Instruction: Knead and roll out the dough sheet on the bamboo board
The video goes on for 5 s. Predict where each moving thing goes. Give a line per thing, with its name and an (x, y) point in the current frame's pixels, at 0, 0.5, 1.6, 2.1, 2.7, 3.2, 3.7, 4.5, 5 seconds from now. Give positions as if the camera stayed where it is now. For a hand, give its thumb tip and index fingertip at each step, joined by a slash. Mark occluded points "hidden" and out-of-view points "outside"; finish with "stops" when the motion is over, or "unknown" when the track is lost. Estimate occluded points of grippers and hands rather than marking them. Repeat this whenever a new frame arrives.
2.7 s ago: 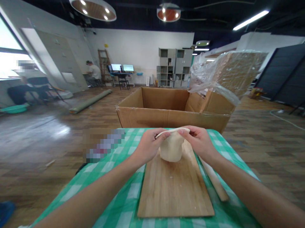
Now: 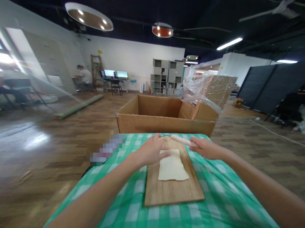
wooden rolling pin: (186, 142) (170, 154) (168, 149) (170, 152) (167, 147) (168, 155) (167, 146) (169, 149) (169, 155)
left hand: (170, 153)/(168, 144) (168, 151)/(166, 146) (167, 141)/(165, 138) (167, 148)/(161, 141) (164, 142)/(161, 141) (165, 158)/(161, 147) (163, 143)/(162, 136) (165, 144)/(162, 144) (166, 158)/(162, 147)
right hand: (190, 148)/(192, 148) (175, 152)/(173, 150) (171, 143)/(171, 139) (174, 147)/(174, 140) (171, 140)/(168, 139) (175, 157)/(173, 147) (170, 142)/(168, 140) (173, 144)/(172, 142) (176, 157)/(176, 146)

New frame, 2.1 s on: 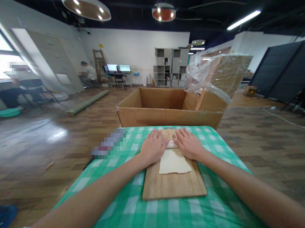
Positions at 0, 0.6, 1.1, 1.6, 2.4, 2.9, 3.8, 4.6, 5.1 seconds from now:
wooden rolling pin: (171, 145) (169, 140) (169, 149) (168, 139) (170, 142) (170, 148) (171, 150) (171, 148) (172, 153)
left hand: (168, 142)/(162, 134) (165, 135)/(162, 134) (165, 152)/(161, 140) (164, 136)/(163, 129) (166, 138)/(164, 137) (167, 152)/(162, 141) (168, 159)/(162, 143) (166, 148)/(162, 140) (165, 154)/(161, 144)
right hand: (175, 141)/(176, 133) (172, 133)/(170, 132) (175, 151)/(175, 140) (172, 135)/(170, 133) (174, 137)/(174, 135) (177, 151)/(178, 139) (179, 158)/(179, 143) (178, 150)/(178, 138) (182, 169)/(181, 147)

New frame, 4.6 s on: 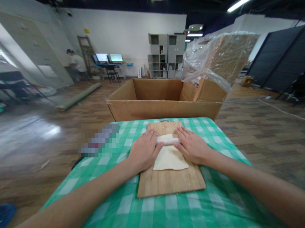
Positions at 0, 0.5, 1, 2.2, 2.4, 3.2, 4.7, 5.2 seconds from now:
wooden rolling pin: (167, 142) (169, 147) (169, 148) (172, 148) (170, 143) (170, 145) (173, 176) (173, 172)
left hand: (162, 143)/(158, 133) (162, 149)/(157, 138) (166, 157)/(159, 139) (168, 145)/(162, 135) (167, 137)/(162, 133) (168, 139)/(162, 134) (169, 213)/(166, 170) (170, 211)/(165, 163)
right hand: (175, 144)/(175, 131) (180, 163)/(178, 141) (178, 162)/(178, 139) (175, 144)/(175, 135) (173, 137)/(172, 132) (172, 137)/(173, 133) (192, 218)/(187, 177) (191, 213)/(185, 170)

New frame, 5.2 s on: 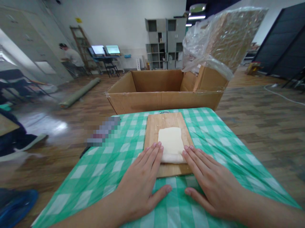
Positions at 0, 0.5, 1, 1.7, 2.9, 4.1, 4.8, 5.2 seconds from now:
pale dough sheet: (171, 142) (171, 142) (171, 142) (171, 142) (168, 166) (169, 151) stops
wooden rolling pin: (173, 158) (173, 149) (172, 164) (171, 154) (184, 109) (165, 131) (167, 135) (164, 132)
left hand: (170, 191)/(165, 150) (171, 153)/(163, 136) (168, 205)/(165, 163) (170, 170)/(164, 142) (165, 127)/(161, 139) (156, 126)/(158, 125) (158, 134)/(157, 128) (158, 126)/(157, 124)
right hand: (188, 192)/(183, 156) (181, 155)/(180, 137) (189, 209)/(183, 165) (183, 168)/(179, 144) (185, 121)/(187, 122) (174, 127)/(172, 127) (176, 140)/(173, 127) (173, 130)/(171, 125)

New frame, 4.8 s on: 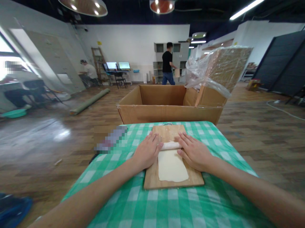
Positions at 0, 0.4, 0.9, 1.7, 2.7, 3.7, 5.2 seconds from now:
wooden rolling pin: (171, 146) (168, 143) (168, 141) (170, 148) (169, 145) (169, 146) (169, 166)
left hand: (162, 145)/(161, 139) (162, 137)/(161, 135) (162, 135)/(162, 133) (165, 150)/(161, 139) (164, 141)/(163, 139) (167, 147)/(162, 138) (168, 176)/(162, 152)
right hand: (179, 151)/(176, 138) (176, 141)/(174, 137) (175, 135)/(173, 132) (178, 158)/(177, 141) (175, 148)/(175, 136) (176, 151)/(175, 139) (177, 178)/(173, 155)

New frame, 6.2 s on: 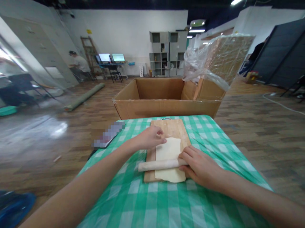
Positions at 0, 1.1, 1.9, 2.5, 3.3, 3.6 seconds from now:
wooden rolling pin: (166, 165) (169, 143) (173, 148) (174, 160) (175, 150) (171, 146)
left hand: (165, 140)/(163, 136) (167, 136)/(166, 128) (170, 147)/(167, 136) (176, 183)/(170, 152) (173, 152)/(167, 138) (172, 146)/(164, 137)
right hand: (182, 166)/(181, 165) (174, 137)/(171, 132) (176, 155)/(175, 141) (183, 194)/(180, 157) (179, 155)/(174, 142) (175, 147)/(171, 136)

